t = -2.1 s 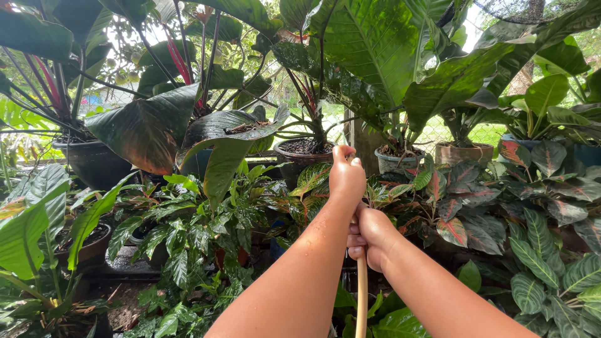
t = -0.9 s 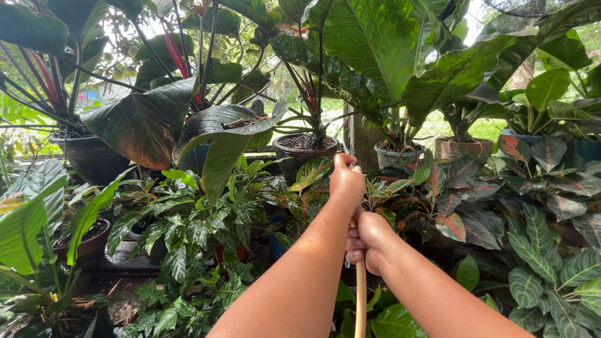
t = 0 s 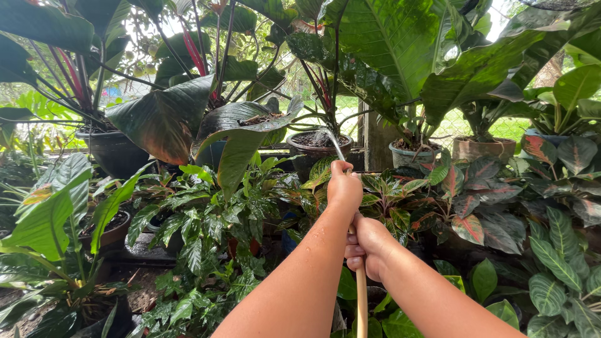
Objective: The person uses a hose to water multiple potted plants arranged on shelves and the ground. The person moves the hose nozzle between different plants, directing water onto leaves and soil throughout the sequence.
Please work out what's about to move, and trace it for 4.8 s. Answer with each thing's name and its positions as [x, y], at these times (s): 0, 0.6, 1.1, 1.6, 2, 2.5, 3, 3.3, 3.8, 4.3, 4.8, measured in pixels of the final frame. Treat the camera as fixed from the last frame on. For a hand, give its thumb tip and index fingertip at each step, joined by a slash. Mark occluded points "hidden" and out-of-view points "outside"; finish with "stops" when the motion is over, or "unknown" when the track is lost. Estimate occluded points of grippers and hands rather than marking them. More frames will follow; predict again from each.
beige garden hose: [362, 279] [360, 281] [365, 283] [362, 287] [357, 286] [362, 282] [374, 281] [379, 281] [380, 280] [375, 279] [371, 280]
left hand: [355, 175]/[348, 168] [351, 179]/[345, 173] [356, 178]/[350, 173] [350, 181]/[345, 176] [344, 182]/[339, 176] [355, 178]/[349, 172] [368, 178]/[362, 172] [373, 178]/[368, 174] [375, 177]/[369, 172] [368, 176]/[361, 171] [362, 176]/[358, 172]
right hand: [348, 209]/[353, 229] [347, 213]/[350, 233] [352, 212]/[357, 236] [348, 216]/[354, 239] [341, 220]/[347, 239] [349, 213]/[354, 235] [362, 211]/[368, 234] [366, 210]/[372, 232] [368, 212]/[373, 232] [362, 211]/[366, 232] [357, 211]/[361, 234]

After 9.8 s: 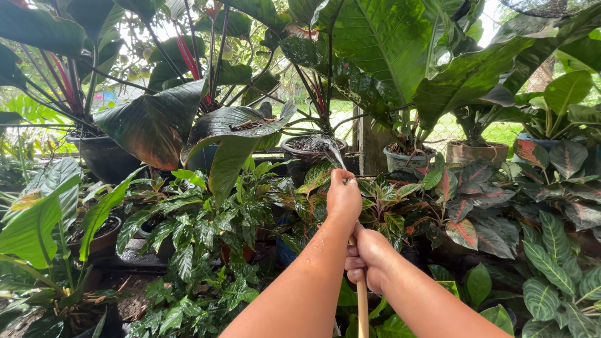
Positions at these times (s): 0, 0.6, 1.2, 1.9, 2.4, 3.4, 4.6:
beige garden hose: [362, 288] [363, 287] [361, 288] [351, 288] [349, 289] [375, 286] [367, 293]
left hand: [352, 181]/[350, 179] [353, 179]/[351, 177] [350, 180]/[349, 178] [337, 182]/[336, 179] [334, 183]/[332, 181] [367, 180]/[365, 178] [357, 184]/[355, 181]
right hand: [348, 218]/[353, 241] [350, 219]/[355, 241] [349, 219]/[350, 242] [336, 217]/[342, 242] [334, 221]/[340, 243] [362, 219]/[367, 240] [353, 222]/[358, 245]

